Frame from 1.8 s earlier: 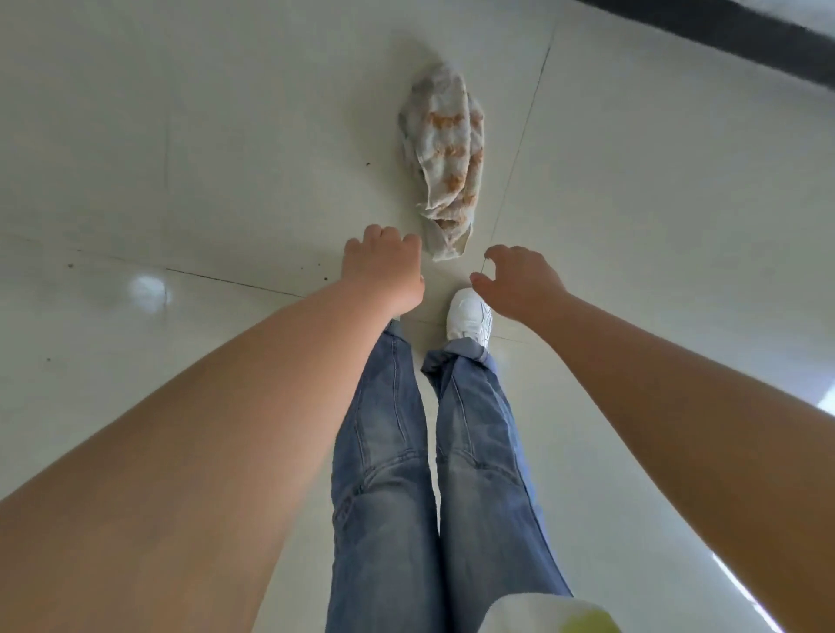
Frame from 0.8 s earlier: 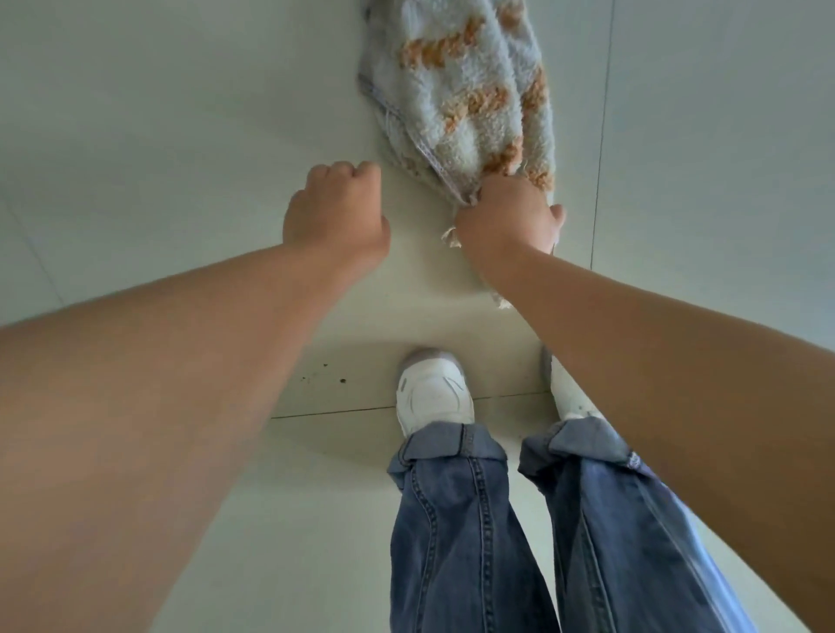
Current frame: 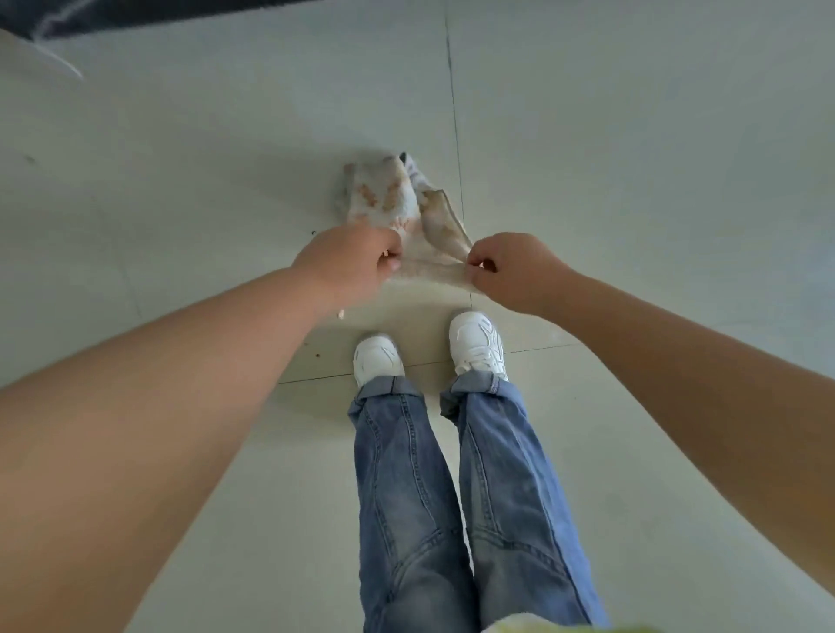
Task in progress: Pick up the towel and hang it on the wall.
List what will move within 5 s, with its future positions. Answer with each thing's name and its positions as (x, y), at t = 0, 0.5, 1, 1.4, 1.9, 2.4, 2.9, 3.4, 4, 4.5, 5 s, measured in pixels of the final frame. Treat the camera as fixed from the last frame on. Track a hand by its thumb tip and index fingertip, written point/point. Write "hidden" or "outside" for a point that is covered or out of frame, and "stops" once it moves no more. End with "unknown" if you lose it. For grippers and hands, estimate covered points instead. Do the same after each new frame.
beige towel with orange pattern: (407, 219) outside hidden hidden hidden hidden hidden hidden hidden hidden hidden
right hand: (467, 254)/(461, 262) outside unknown

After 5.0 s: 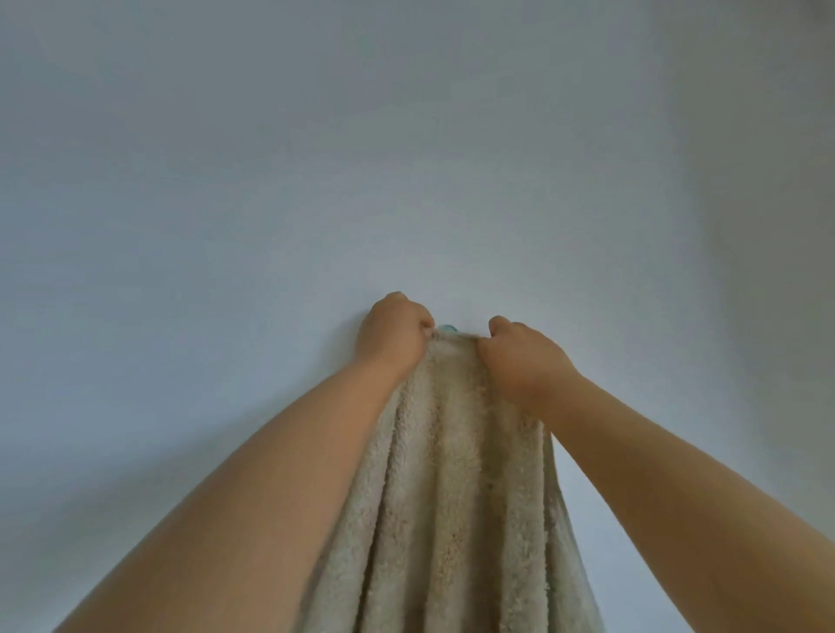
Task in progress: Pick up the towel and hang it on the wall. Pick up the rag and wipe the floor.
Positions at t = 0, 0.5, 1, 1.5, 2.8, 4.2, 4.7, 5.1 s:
beige towel with orange pattern: (450, 502) outside outside hidden hidden hidden hidden hidden
left hand: (423, 321)/(429, 324) (385, 450)/(387, 419) unknown
right hand: (503, 354)/(498, 369) (509, 524)/(525, 540) unknown

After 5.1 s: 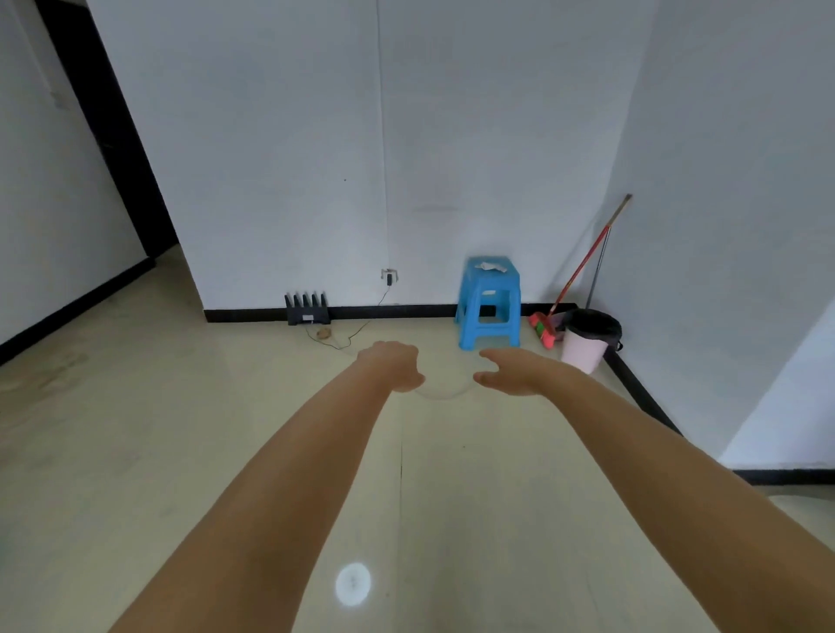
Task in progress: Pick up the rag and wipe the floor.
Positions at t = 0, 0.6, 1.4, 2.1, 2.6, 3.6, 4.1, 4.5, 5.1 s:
small white rag: (491, 266) (491, 266) (491, 266) (491, 266) (492, 265) (527, 255) (553, 288) (556, 333) (629, 469)
left hand: (419, 373)/(411, 351) (442, 274)/(437, 269) (451, 233)/(449, 233) (477, 236)/(475, 240) (485, 260)/(481, 264) (524, 249)/(524, 254) (561, 279)/(563, 286) (574, 322)/(577, 333) (669, 460)/(670, 482)
right hand: (472, 375)/(479, 348) (470, 272)/(475, 266) (474, 236)/(479, 237) (501, 243)/(500, 247) (501, 266)/(503, 270) (531, 255)/(532, 259) (549, 288)/(546, 293) (543, 331)/(544, 341) (602, 458)/(596, 468)

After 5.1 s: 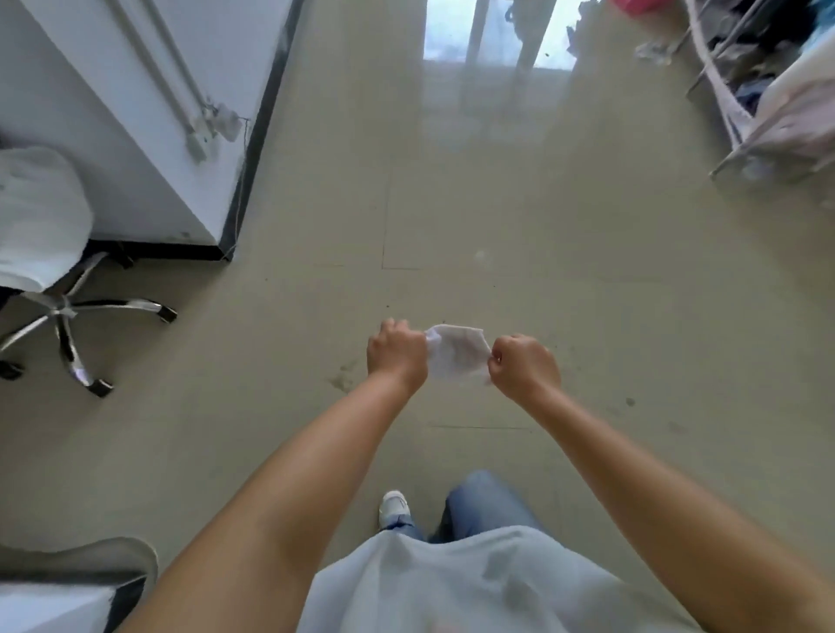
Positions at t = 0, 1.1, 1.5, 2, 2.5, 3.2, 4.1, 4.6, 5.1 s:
small white rag: (457, 352) (423, 6) outside outside (359, 30) (358, 131) (332, 136) (323, 150) (338, 119)
left hand: (408, 346)/(412, 336) outside/(395, 2) outside outside (347, 34)/(349, 42) (349, 138)/(347, 143) (334, 136)/(330, 141) (330, 156)/(322, 157) (338, 120)/(332, 119)
right hand: (500, 353)/(499, 357) outside outside outside (366, 16)/(367, 16) (358, 121)/(360, 117) (340, 129)/(332, 133) (331, 142)/(319, 145) (347, 115)/(339, 116)

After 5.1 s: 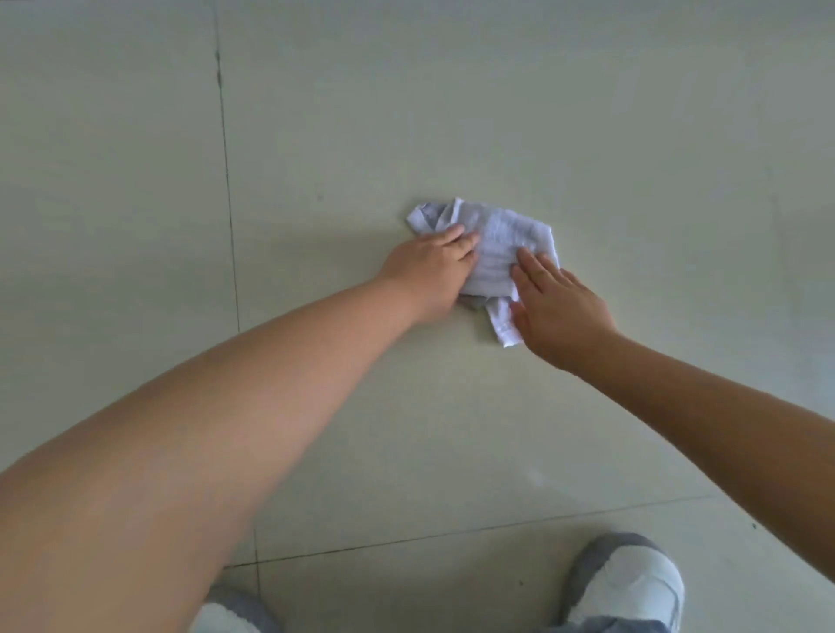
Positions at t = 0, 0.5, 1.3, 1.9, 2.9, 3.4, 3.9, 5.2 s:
small white rag: (493, 255) (343, 223) (530, 197) (431, 214) (361, 233) (563, 371) (611, 275) (570, 171)
left hand: (465, 261)/(481, 230) (303, 271)/(317, 239) (499, 213)/(516, 175) (393, 252)/(394, 232) (330, 271)/(333, 271) (503, 390)/(479, 395) (590, 263)/(593, 249) (537, 196)/(526, 183)
right hand: (507, 297)/(511, 255) (375, 254)/(368, 207) (546, 225)/(558, 187) (457, 237)/(453, 214) (386, 260)/(375, 225) (580, 420)/(578, 380) (628, 308)/(629, 283) (599, 197)/(601, 170)

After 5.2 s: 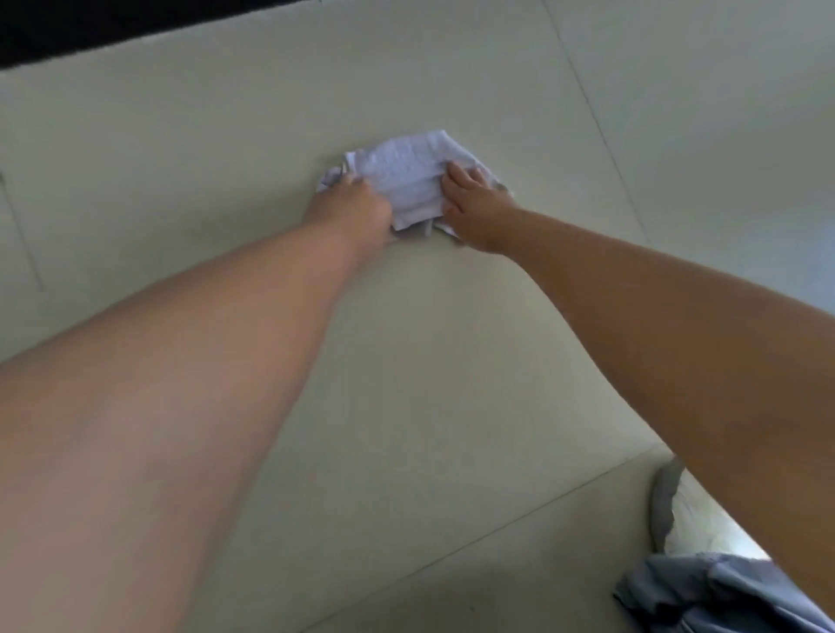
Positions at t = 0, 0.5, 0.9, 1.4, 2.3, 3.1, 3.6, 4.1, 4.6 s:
small white rag: (411, 183) (433, 215) (448, 85) (322, 210) (462, 177) (600, 216) (501, 263) (665, 328) (598, 278)
left hand: (385, 216)/(376, 203) (411, 261)/(392, 262) (421, 118)/(410, 93) (295, 274)/(286, 250) (432, 232)/(421, 200) (571, 237)/(560, 209) (466, 298)/(455, 288) (621, 379)/(605, 359) (541, 351)/(541, 346)
right hand: (444, 203)/(444, 173) (471, 233)/(462, 196) (480, 96)/(474, 73) (367, 215)/(342, 181) (494, 188)/(486, 156) (625, 237)/(622, 203) (540, 295)/(528, 255) (704, 342)/(690, 306) (617, 311)/(617, 272)

